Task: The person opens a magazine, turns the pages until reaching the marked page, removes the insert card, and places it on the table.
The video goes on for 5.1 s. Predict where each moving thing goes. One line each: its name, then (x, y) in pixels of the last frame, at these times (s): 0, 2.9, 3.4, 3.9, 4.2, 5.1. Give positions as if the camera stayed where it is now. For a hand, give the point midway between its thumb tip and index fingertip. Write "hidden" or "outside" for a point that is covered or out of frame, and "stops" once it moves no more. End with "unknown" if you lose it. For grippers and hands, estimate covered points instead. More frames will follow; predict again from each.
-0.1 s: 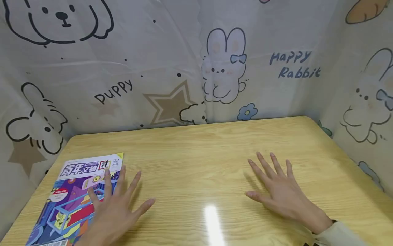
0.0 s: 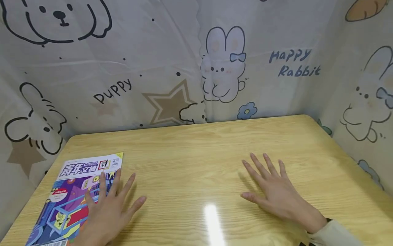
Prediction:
colorful magazine: (77, 200) (94, 196) (106, 193) (126, 191) (140, 187) (192, 174)
right hand: (241, 175) (123, 234) (137, 228) (156, 224) (172, 218) (222, 207)

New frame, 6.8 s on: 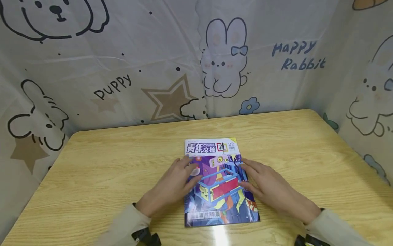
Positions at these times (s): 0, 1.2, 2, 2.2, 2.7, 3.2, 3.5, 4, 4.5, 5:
left hand: (201, 170) (198, 148) (197, 148) (197, 148) (197, 148) (200, 147) (200, 146) (195, 142) (198, 150) (194, 155)
right hand: (237, 172) (225, 144) (225, 144) (225, 144) (225, 142) (228, 138) (229, 128) (231, 133) (228, 146) (227, 147)

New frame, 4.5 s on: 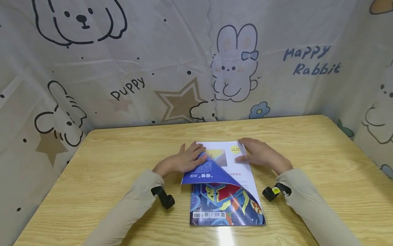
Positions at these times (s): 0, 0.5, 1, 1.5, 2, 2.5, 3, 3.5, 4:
colorful magazine: (223, 182) (221, 182) (207, 184) (206, 184) (195, 183) stops
left hand: (205, 151) (202, 156) (196, 162) (196, 165) (190, 166) (194, 159) (199, 157) (206, 156) (206, 157)

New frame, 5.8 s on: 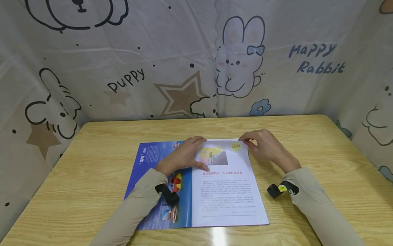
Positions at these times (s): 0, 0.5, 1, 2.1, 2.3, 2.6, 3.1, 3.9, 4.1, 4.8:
left hand: (208, 153) (207, 151) (204, 146) (203, 150) (203, 150) (204, 151) (203, 155) (198, 162) (197, 163) (191, 168)

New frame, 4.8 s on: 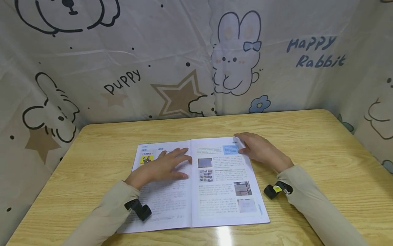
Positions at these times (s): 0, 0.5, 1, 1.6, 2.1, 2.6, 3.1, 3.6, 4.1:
left hand: (190, 168) (188, 168) (192, 166) (195, 164) (197, 159) (197, 157) (200, 154) (202, 151) (203, 152)

